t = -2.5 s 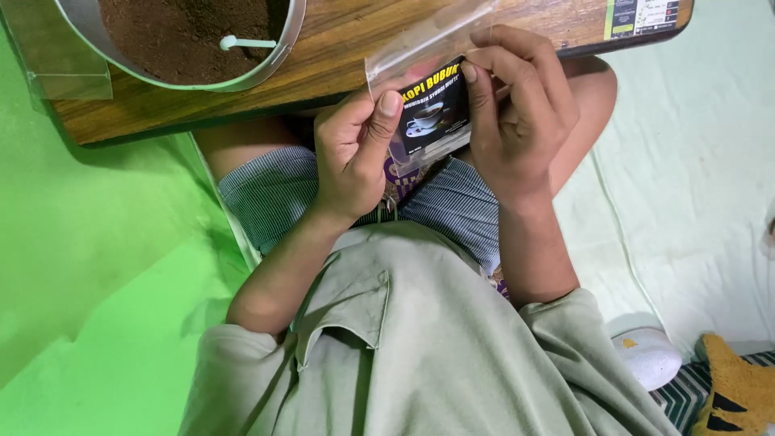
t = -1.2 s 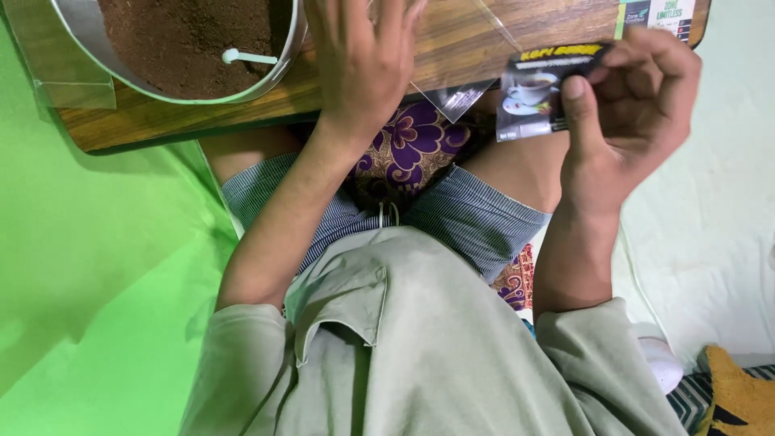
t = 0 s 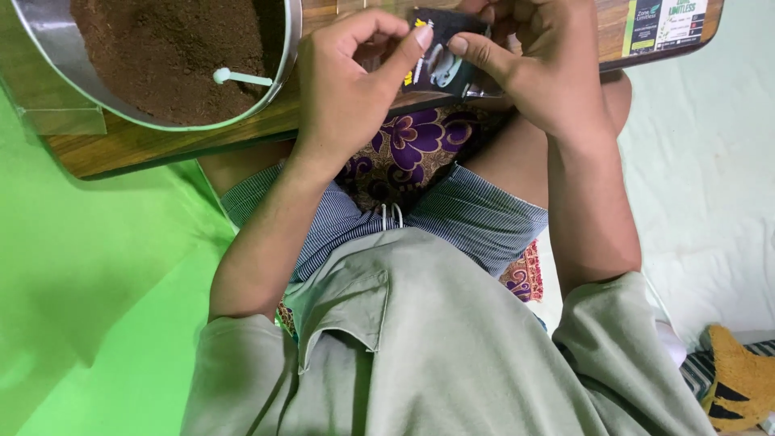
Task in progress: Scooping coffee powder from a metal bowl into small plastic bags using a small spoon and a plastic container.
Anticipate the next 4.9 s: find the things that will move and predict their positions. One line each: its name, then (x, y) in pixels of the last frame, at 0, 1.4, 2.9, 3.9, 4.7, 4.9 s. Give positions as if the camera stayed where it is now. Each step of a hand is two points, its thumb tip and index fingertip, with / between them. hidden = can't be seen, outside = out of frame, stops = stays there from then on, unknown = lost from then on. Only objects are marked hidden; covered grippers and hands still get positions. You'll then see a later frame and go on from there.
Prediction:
black coffee label sticker: (443, 52) (425, 66) (420, 73) (421, 68) (427, 71) (425, 73)
clear zip plastic bag: (434, 51) (415, 57) (416, 65) (418, 62) (424, 66) (425, 67)
left hand: (425, 37)/(419, 45) (395, 21)/(389, 42) (388, 31)/(375, 46) (390, 24)/(377, 40) (395, 30)/(374, 51) (390, 27)/(364, 56)
right hand: (455, 40)/(467, 13) (462, 50)/(491, 11) (454, 48)/(476, 29) (456, 43)/(475, 33) (460, 46)/(473, 21) (464, 46)/(476, 28)

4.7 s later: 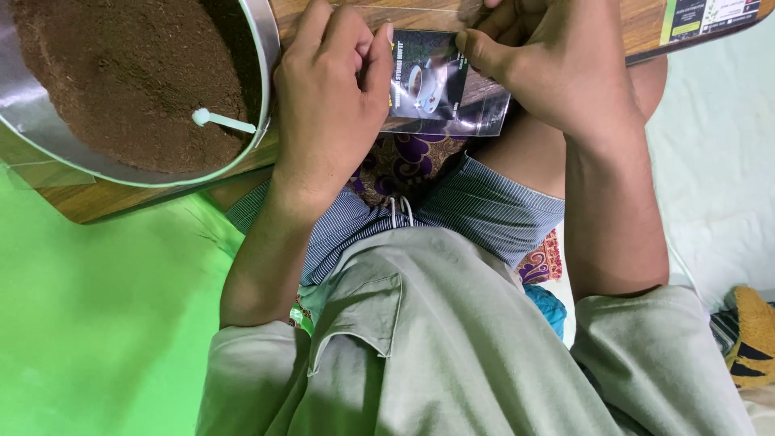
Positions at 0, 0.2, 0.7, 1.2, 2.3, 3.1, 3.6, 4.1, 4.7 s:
black coffee label sticker: (425, 75) (423, 77) (420, 57) (430, 51) (430, 45) (430, 60) (428, 63) (421, 60) (467, 7)
clear zip plastic bag: (421, 73) (422, 74) (417, 58) (430, 53) (426, 58) (427, 60) (426, 63) (421, 60) (463, 13)
left hand: (386, 33)/(364, 61) (380, 29)/(352, 67) (389, 79)/(377, 37) (387, 92)/(403, 58) (394, 69)/(395, 59) (431, 129)/(416, 39) (442, 126)/(397, 28) (443, 133)/(395, 23) (450, 92)/(421, 28)
right hand: (462, 40)/(476, 14) (467, 40)/(480, 19) (506, 63)/(516, 56) (460, 98)/(479, 74) (475, 68)/(454, 43) (455, 132)/(445, 26) (467, 130)/(437, 66) (484, 106)/(418, 113) (489, 40)/outside

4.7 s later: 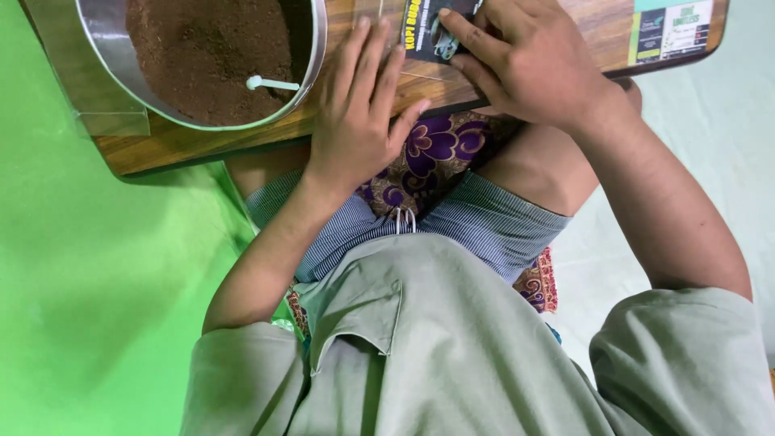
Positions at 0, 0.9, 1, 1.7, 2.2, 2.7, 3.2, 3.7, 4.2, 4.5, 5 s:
black coffee label sticker: (438, 27) (433, 11) (433, 15) (436, 19) (437, 20) (438, 5) (436, 8) (441, 39) (428, 53) (426, 61) (418, 87)
clear zip plastic bag: (436, 31) (431, 20) (434, 21) (431, 25) (433, 21) (436, 10) (436, 8) (445, 40) (427, 56) (425, 63) (419, 86)
left hand: (430, 98)/(403, 42) (426, 113)/(390, 39) (426, 116)/(388, 41) (441, 133)/(419, 55) (447, 130)/(424, 51) (459, 112)/(424, 25) (455, 99)/outside (443, 88)/outside (381, 147)/(382, 130) (406, 139)/(411, 125) (395, 142)/(401, 136)
right hand: (457, 52)/(446, 11) (420, 102)/(391, 28) (421, 111)/(386, 38) (441, 48)/(413, 21) outside unknown

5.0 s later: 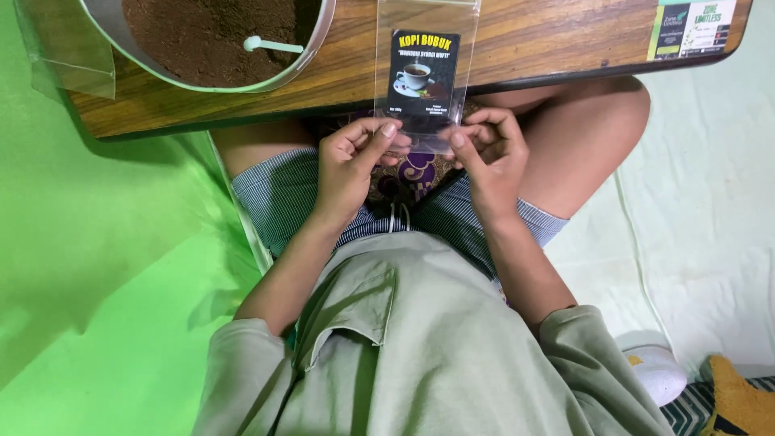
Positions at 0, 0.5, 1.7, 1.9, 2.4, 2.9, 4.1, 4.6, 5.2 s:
black coffee label sticker: (423, 74) (425, 90) (438, 135) (453, 131) (444, 166) (460, 199) (428, 143) (446, 178) (449, 168)
clear zip plastic bag: (424, 73) (426, 86) (442, 122) (454, 119) (446, 141) (455, 179) (421, 127) (446, 181) (449, 157)
left hand: (392, 129)/(399, 124) (401, 145)/(402, 130) (432, 162)/(423, 178) (439, 172)/(433, 184) (431, 141)/(438, 161) (422, 183)/(434, 185) (429, 179)/(427, 138) (418, 202)/(415, 126) (438, 176)/(430, 182)
right hand: (453, 134)/(469, 116) (429, 124)/(432, 125) (453, 108)/(458, 130) (485, 90)/(475, 124) (467, 130)/(478, 153) (503, 125)/(493, 161) (455, 154)/(460, 185) (481, 198)/(456, 208) (457, 162)/(466, 174)

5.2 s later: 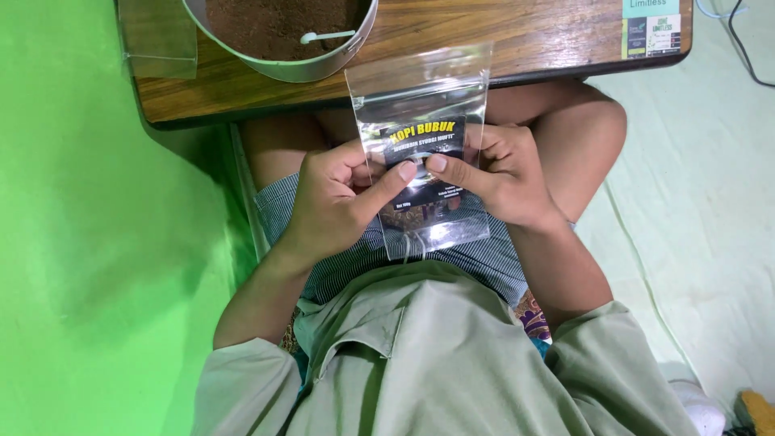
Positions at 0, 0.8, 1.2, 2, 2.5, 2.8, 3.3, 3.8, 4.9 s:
black coffee label sticker: (425, 163) (418, 176) (424, 180) (408, 169) (398, 160) (406, 126) (408, 129) (399, 117) (464, 49)
clear zip plastic bag: (425, 154) (415, 162) (420, 164) (404, 157) (394, 143) (406, 111) (407, 114) (395, 105) (464, 53)
left hand: (415, 166)/(410, 175) (401, 173)/(389, 199) (410, 163)/(391, 208) (389, 136)/(380, 190) (364, 121)/(372, 177) (400, 143)/(392, 162) (388, 165)/(399, 190) (391, 166)/(402, 190) (432, 102)/(443, 96)
right hand: (433, 161)/(442, 172) (438, 167)/(447, 192) (429, 157)/(454, 171) (415, 159)/(434, 171) (426, 151)/(435, 177) (428, 143)/(436, 174) (440, 128)/(438, 162) (442, 142)/(432, 173) (493, 93)/(486, 111)

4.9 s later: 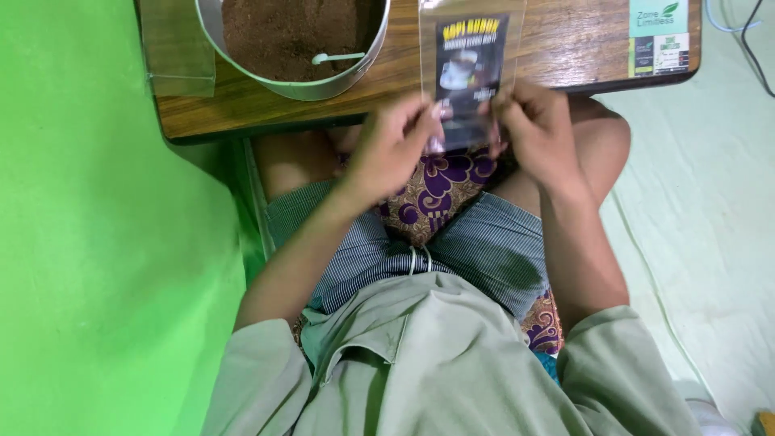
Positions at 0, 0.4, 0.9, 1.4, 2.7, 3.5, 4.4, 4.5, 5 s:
black coffee label sticker: (467, 63) (445, 32) (451, 29) (452, 27) (442, 28) (453, 22) (452, 66) (455, 107) (389, 144)
clear zip plastic bag: (467, 67) (444, 35) (451, 35) (452, 32) (442, 31) (452, 27) (457, 59) (460, 99) (395, 150)
left hand: (438, 111)/(448, 106) (434, 85)/(416, 42) (437, 117)/(434, 64) (433, 118)/(436, 67) (461, 123)/(451, 54) (481, 111)/(478, 42) (480, 132)/(462, 99) (462, 138)/(447, 114) (420, 170)/(412, 166)
right hand: (496, 104)/(489, 120) (485, 66)/(479, 48) (452, 49)/(445, 39) (446, 7)/(443, 5) (473, 15)/(468, 15) (471, 21)/(502, 13) (517, 33)/(520, 35) (515, 69)/(517, 71) (419, 177)/(424, 171)

